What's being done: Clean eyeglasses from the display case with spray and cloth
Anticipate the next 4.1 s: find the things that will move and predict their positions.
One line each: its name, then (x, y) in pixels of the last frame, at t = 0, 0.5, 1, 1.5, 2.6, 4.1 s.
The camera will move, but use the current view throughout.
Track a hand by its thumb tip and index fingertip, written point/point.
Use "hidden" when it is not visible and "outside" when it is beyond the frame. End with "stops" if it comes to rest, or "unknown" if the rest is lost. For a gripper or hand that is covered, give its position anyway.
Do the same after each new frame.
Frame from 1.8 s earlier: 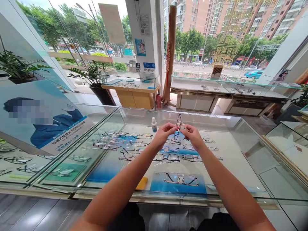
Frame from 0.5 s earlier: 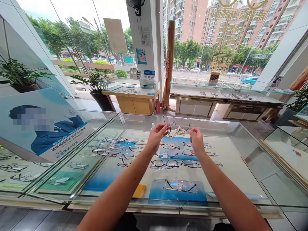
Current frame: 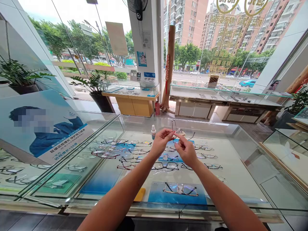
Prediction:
small spray bottle: (154, 132) (154, 132) (154, 132) (154, 132) (152, 131) (162, 132)
left hand: (174, 133)/(173, 133) (174, 133)/(173, 133) (175, 134)/(174, 135) (177, 136)/(176, 137) (160, 131)/(160, 126) (156, 122)/(169, 133)
right hand: (176, 145)/(172, 136) (175, 145)/(173, 134) (184, 137)/(185, 127) (186, 135)/(186, 127) (182, 139)/(179, 134) (186, 133)/(181, 135)

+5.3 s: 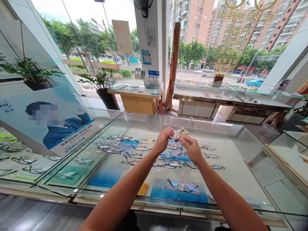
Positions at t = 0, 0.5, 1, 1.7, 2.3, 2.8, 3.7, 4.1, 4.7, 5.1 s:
thin-framed eyeglasses: (182, 133) (186, 133) (189, 130) (191, 129) (190, 129) (190, 129) (186, 135) (188, 135) (196, 128) (196, 129)
small spray bottle: (171, 135) (172, 135) (175, 136) (162, 127) stops
left hand: (173, 128)/(173, 136) (174, 129)/(174, 137) (180, 136)/(177, 142) (164, 130)/(163, 129) (163, 134)/(160, 129) (164, 135)/(161, 135) (161, 149)/(151, 161) (174, 173)/(168, 180) (181, 136)/(181, 133) (179, 128)/(177, 129)
right hand: (180, 138)/(175, 141) (184, 135)/(178, 137) (187, 132)/(182, 133) (188, 132)/(183, 133) (187, 132)/(182, 133) (187, 132)/(181, 134) (186, 136)/(183, 137) (188, 134)/(184, 135) (195, 129)/(190, 129) (197, 128)/(192, 129)

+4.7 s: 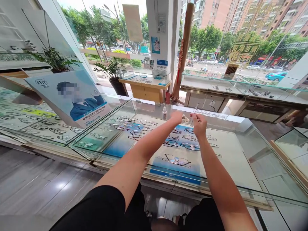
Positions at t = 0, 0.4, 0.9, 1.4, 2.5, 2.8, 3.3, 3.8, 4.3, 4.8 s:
thin-framed eyeglasses: (195, 114) (195, 115) (190, 115) (181, 117) (179, 120) (179, 120) (176, 120) stops
beige cleaning cloth: (183, 119) (182, 116) (178, 116) (176, 114) (178, 118) stops
left hand: (182, 122)/(182, 120) (180, 115)/(178, 115) (175, 110)/(174, 112) (173, 109)/(177, 112) (178, 113)/(180, 117) (178, 115)/(181, 115) (176, 111)/(178, 117) (178, 115)/(179, 116) (179, 118)/(180, 115) (176, 113)/(179, 115)
right hand: (194, 115)/(190, 115) (196, 114)/(191, 115) (190, 115)/(185, 117) (182, 118)/(178, 122) (178, 121)/(174, 126) (177, 122)/(176, 125) (175, 123)/(174, 127) (177, 123)/(176, 126) (179, 122)/(178, 123) (179, 122)/(178, 124)

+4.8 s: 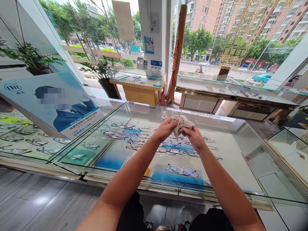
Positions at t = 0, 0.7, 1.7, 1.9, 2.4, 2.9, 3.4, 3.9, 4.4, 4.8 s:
thin-framed eyeglasses: (180, 125) (180, 125) (178, 126) (179, 125) (190, 128) (188, 127) (189, 128) (189, 127) (185, 126) (183, 126)
beige cleaning cloth: (182, 124) (182, 125) (181, 126) (182, 124) (187, 130) (186, 133) (185, 134) (186, 133) (182, 130) (180, 131)
left hand: (180, 120)/(182, 122) (180, 120)/(181, 123) (178, 117)/(179, 124) (176, 115)/(180, 120) (183, 121)/(186, 128) (188, 125)/(188, 132) (191, 132)/(190, 132) (191, 129)/(192, 127) (187, 125)/(186, 125) (182, 120)/(182, 127)
right hand: (183, 129)/(181, 131) (184, 127)/(182, 131) (178, 131)/(177, 133) (183, 127)/(180, 130) (198, 120)/(194, 122) (189, 123)/(185, 124) (190, 123)/(185, 124) (188, 124)/(184, 123) (188, 123)/(184, 119) (185, 126)/(182, 121)

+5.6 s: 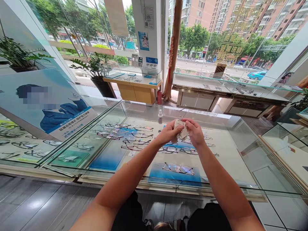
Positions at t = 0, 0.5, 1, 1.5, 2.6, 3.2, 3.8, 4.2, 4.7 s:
thin-framed eyeglasses: (182, 126) (181, 125) (182, 125) (183, 124) (186, 125) (188, 126) (194, 117) (193, 117) (188, 124)
beige cleaning cloth: (180, 129) (180, 127) (179, 131) (180, 132) (183, 131) (184, 128) (174, 123) (179, 122) (178, 127)
left hand: (185, 126)/(184, 126) (181, 122)/(181, 126) (181, 120)/(179, 129) (184, 124)/(184, 127) (187, 129)/(186, 128) (180, 119)/(180, 125) (171, 116)/(172, 117) (174, 116)/(174, 112) (179, 124)/(173, 107)
right hand: (186, 122)/(182, 120) (186, 122)/(181, 119) (184, 123)/(180, 122) (184, 122)/(182, 122) (185, 121)/(183, 123) (191, 118)/(190, 120) (195, 117)/(193, 119) (194, 117)/(193, 119) (192, 119)/(191, 122)

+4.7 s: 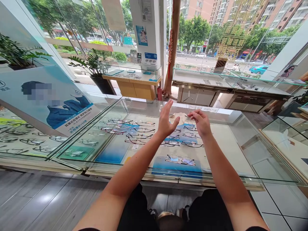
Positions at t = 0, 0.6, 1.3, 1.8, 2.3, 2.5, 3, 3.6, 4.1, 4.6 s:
thin-framed eyeglasses: (189, 117) (187, 137) (186, 157) (187, 155) (198, 152) (217, 132) hidden hidden hidden (206, 94)
left hand: (180, 117)/(174, 101) (183, 142)/(175, 118) (184, 168)/(178, 143) (186, 167)/(180, 146) (186, 160)/(180, 136) (187, 146)/(173, 108) unknown
right hand: (192, 113)/(191, 115) (192, 136)/(193, 140) (193, 161)/(194, 165) (198, 160)/(198, 163) (221, 155)/(218, 142) (244, 164)/(268, 114) unknown

